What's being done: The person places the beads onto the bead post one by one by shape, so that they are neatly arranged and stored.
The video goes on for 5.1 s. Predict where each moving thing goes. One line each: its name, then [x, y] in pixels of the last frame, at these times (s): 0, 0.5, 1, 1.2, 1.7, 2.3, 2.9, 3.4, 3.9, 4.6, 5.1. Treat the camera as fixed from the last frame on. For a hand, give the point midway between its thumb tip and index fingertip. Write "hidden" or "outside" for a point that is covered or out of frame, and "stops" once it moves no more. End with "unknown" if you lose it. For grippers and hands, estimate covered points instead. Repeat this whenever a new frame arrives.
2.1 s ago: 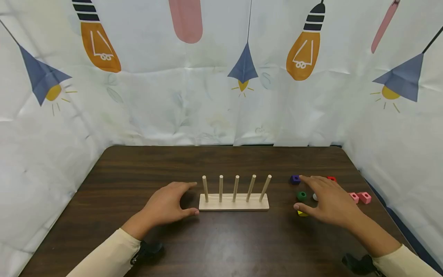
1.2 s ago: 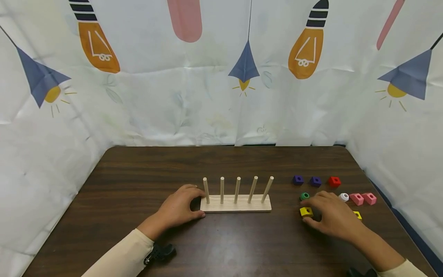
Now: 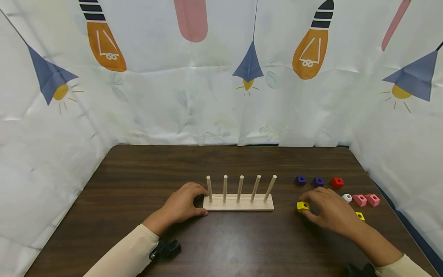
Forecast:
yellow square bead: [302, 206] [295, 196] [290, 181] [290, 177] [284, 170] [264, 170] [248, 170] [234, 172] [223, 172] [210, 174] [208, 176]
right hand: [297, 210] [290, 201] [286, 185] [286, 181] [280, 173] [259, 174] [242, 174] [228, 175] [216, 175] [202, 177] [198, 178]

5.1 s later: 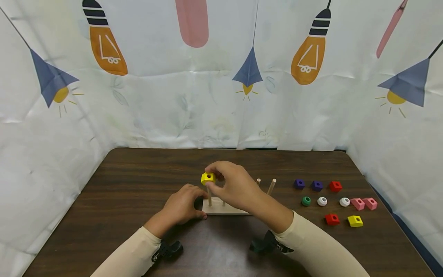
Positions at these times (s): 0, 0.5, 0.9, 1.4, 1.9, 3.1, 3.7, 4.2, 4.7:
yellow square bead: [208, 178] [208, 182] [209, 187] [210, 196] [210, 201] stops
right hand: [198, 181] [199, 180] [204, 179] [208, 185] [207, 192] [250, 218] [294, 211] [323, 219] [324, 223]

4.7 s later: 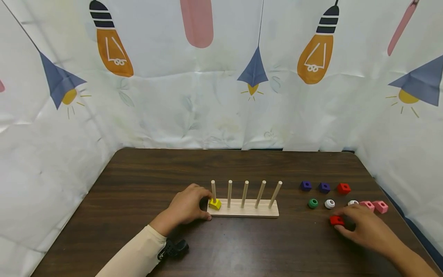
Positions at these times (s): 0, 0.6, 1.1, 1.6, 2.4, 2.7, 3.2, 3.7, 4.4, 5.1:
red square bead: [336, 221] [316, 213] [303, 201] [300, 190] [289, 172] [281, 172] [266, 173] [252, 175] [237, 176] [222, 177]
right hand: [331, 226] [312, 217] [298, 205] [295, 194] [285, 177] [276, 176] [261, 177] [246, 178] [230, 179] [213, 180]

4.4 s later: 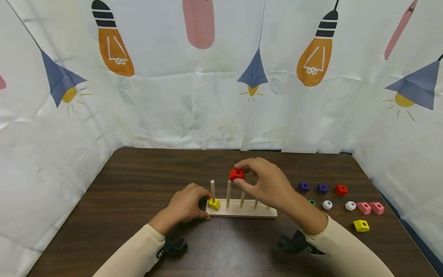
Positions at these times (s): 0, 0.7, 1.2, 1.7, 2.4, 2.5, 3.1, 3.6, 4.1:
red square bead: [237, 175] [222, 176] [215, 176] [212, 180] [213, 184] [213, 184] [213, 194] [214, 198] [214, 199]
right hand: [229, 179] [212, 179] [207, 179] [202, 182] [206, 180] [208, 179] [212, 185] [212, 189] [212, 195]

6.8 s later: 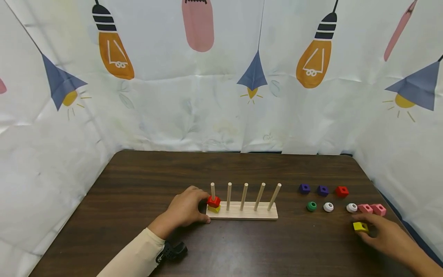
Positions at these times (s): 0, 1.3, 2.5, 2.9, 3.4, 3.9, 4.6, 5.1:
yellow square bead: [360, 227] [304, 200] [282, 178] [268, 179] [255, 179] [242, 180] [222, 180] [214, 180]
right hand: [351, 230] [297, 204] [273, 181] [261, 182] [247, 182] [233, 182] [212, 182] [204, 182]

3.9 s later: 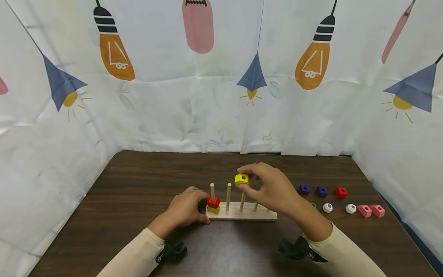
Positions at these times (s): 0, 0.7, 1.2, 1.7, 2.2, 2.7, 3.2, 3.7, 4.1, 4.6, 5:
yellow square bead: [242, 180] [221, 180] [214, 181] [211, 183] [210, 189] [212, 188] [213, 194] stops
right hand: [233, 183] [211, 182] [204, 183] [200, 186] [200, 188] [201, 184] [210, 182] [211, 189] [215, 203] [231, 224] [253, 225]

